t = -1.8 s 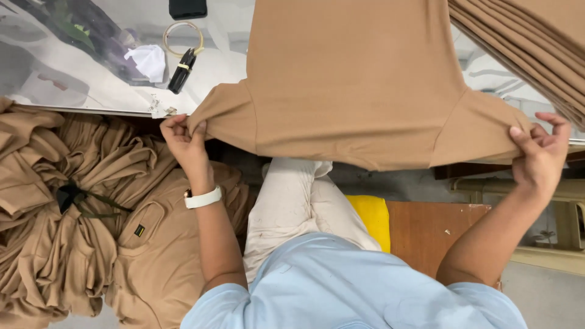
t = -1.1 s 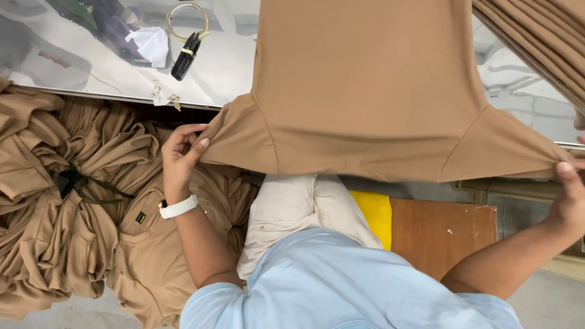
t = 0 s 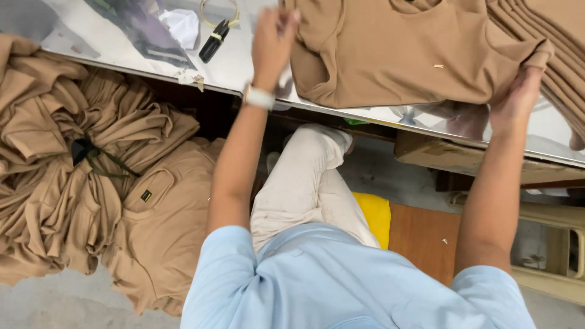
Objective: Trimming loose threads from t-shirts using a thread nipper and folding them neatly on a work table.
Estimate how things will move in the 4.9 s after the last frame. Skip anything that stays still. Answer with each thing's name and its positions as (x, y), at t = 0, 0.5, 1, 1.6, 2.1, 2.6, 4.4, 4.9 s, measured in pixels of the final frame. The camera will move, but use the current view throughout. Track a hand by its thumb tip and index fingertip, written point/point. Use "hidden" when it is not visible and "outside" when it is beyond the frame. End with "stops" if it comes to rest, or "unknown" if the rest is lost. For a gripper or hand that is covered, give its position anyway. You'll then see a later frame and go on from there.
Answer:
tan t-shirt: (407, 59) (405, 60) (393, 54) (390, 52) (391, 47) (392, 116) hidden hidden
left hand: (300, 29)/(296, 26) (355, 48)/(363, 47) outside outside (335, 56)/(319, 63) (223, 91)/(208, 86) unknown
right hand: (536, 53)/(516, 35) (505, 75)/(494, 62) (507, 71)/(500, 74) (472, 74)/(479, 72) (490, 68)/(501, 79) (576, 115)/(572, 71) unknown

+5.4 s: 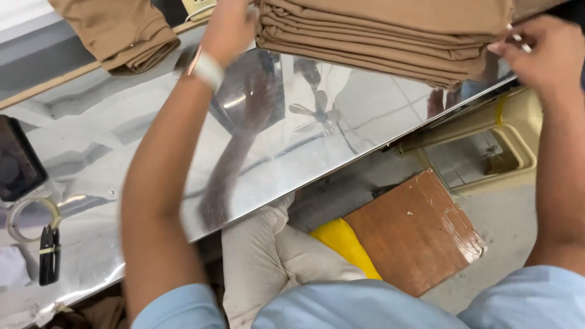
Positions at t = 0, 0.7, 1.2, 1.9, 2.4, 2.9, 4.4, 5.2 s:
tan t-shirt: (388, 11) hidden hidden hidden hidden (255, 27) stops
tan t-shirt: outside outside outside outside outside (71, 142) (174, 176) (185, 173)
black thread nipper: (49, 255) (49, 255) (49, 255) (49, 255) (49, 255) (49, 255) (49, 255) (107, 186)
right hand: (494, 44)/(504, 36) (221, 279)/(223, 274) (215, 290)/(214, 287) outside (211, 215)/(174, 218) (294, 72)/(319, 89) (171, 165)/(153, 122) (169, 166)/(149, 120)

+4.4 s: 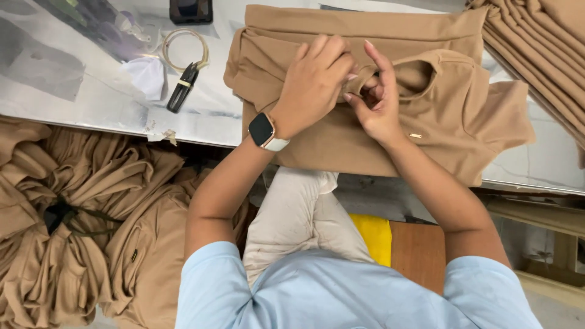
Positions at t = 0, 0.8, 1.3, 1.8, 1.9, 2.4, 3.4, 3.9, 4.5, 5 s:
tan t-shirt: (375, 105) (373, 107) (376, 105) (367, 105) (364, 106) (368, 99) (364, 121) (364, 113) (360, 111) (360, 109)
black thread nipper: (183, 88) (314, 76) (336, 70) (277, 46) (272, 45) (262, 34) (236, 104) (383, 144) stops
left hand: (348, 70)/(344, 72) (318, 80)/(305, 66) (341, 76)/(317, 72) (294, 56)/(283, 53) (291, 52)/(279, 50) (268, 45)/(264, 42) (254, 103)/(248, 95) (388, 148)/(369, 145) (384, 147)/(367, 143) (384, 148)/(370, 140)
right hand: (345, 92)/(370, 44) (346, 92)/(370, 40) (345, 92)/(365, 45) (354, 84)/(381, 33) (354, 83)/(381, 33) (417, 66)/(435, 54) (412, 177)/(417, 176) (393, 158)/(393, 150) (400, 148)/(398, 149) (401, 150)/(402, 146)

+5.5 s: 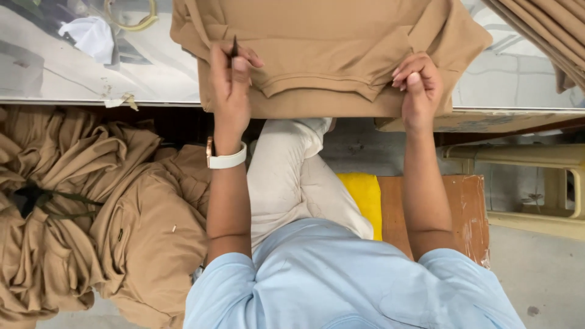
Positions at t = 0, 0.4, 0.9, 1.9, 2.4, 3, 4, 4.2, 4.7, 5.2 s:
black thread nipper: (234, 51) (272, 63) (252, 86) (226, 65) (229, 70) (302, 79) (322, 47) (321, 50) stops
left hand: (248, 58)/(249, 58) (282, 87)/(262, 71) (255, 89)/(243, 79) (247, 54)/(252, 56) (246, 60)/(255, 60) (301, 77)/(313, 57) (338, 56)/(337, 57) (335, 61)/(336, 60) stops
right hand: (412, 72)/(399, 81) (376, 74)/(382, 68) (414, 66)/(421, 57) (405, 57)/(419, 65) (391, 64)/(414, 67) (349, 77)/(354, 56) (335, 73)/(343, 62) (338, 72)/(344, 66) (343, 70)/(347, 66) (347, 70)/(350, 61)

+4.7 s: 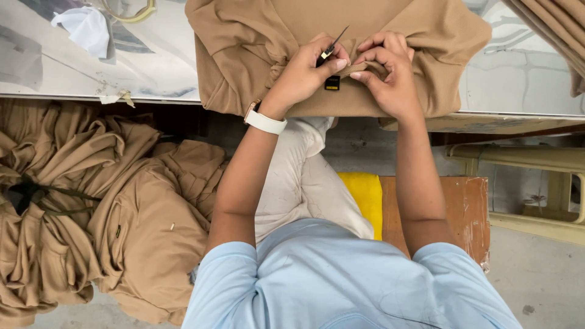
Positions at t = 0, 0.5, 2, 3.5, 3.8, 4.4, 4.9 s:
black thread nipper: (327, 51) (325, 52) (344, 64) (309, 48) (317, 44) (313, 42) (359, 52)
left hand: (344, 61)/(343, 64) (343, 64)/(342, 62) (347, 71)/(340, 62) (332, 61)/(314, 55) (337, 56)/(321, 53) (336, 51)/(319, 49) (349, 56)/(364, 41)
right hand: (349, 71)/(355, 66) (354, 71)/(358, 61) (346, 77)/(356, 74) (364, 82)/(374, 52) (367, 79)/(368, 63) (370, 66)/(369, 58) (370, 63)/(375, 68)

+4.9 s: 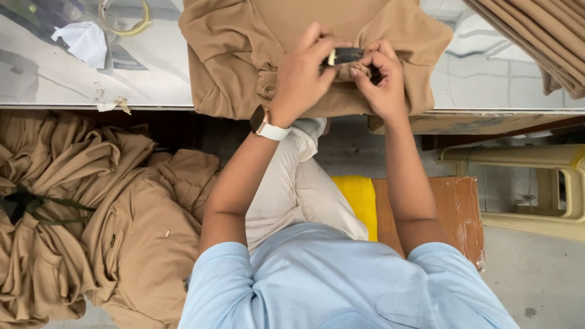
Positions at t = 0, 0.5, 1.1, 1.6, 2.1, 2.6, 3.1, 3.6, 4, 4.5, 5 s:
black thread nipper: (342, 57) (332, 42) (335, 51) (339, 68) (314, 60) (293, 68) (314, 62) (316, 72) (308, 75) (302, 78) (309, 88)
left hand: (333, 61)/(346, 46) (335, 52)/(328, 33) (339, 57)/(323, 56) (340, 71)/(323, 71) (324, 77)/(313, 63) (298, 69)/(293, 70) (338, 79)/(333, 47) (334, 73)/(321, 79) (329, 73)/(319, 81) (298, 84)/(309, 72) (315, 79)/(321, 82)
right hand: (353, 66)/(359, 71) (351, 70)/(357, 75) (363, 63)/(358, 68) (368, 59)/(362, 66) (347, 80)/(354, 65) (368, 71)/(369, 59) (367, 67)/(365, 59) (353, 77)/(360, 69) (334, 88)/(339, 72) (353, 78)/(359, 77) (338, 85)/(344, 84)

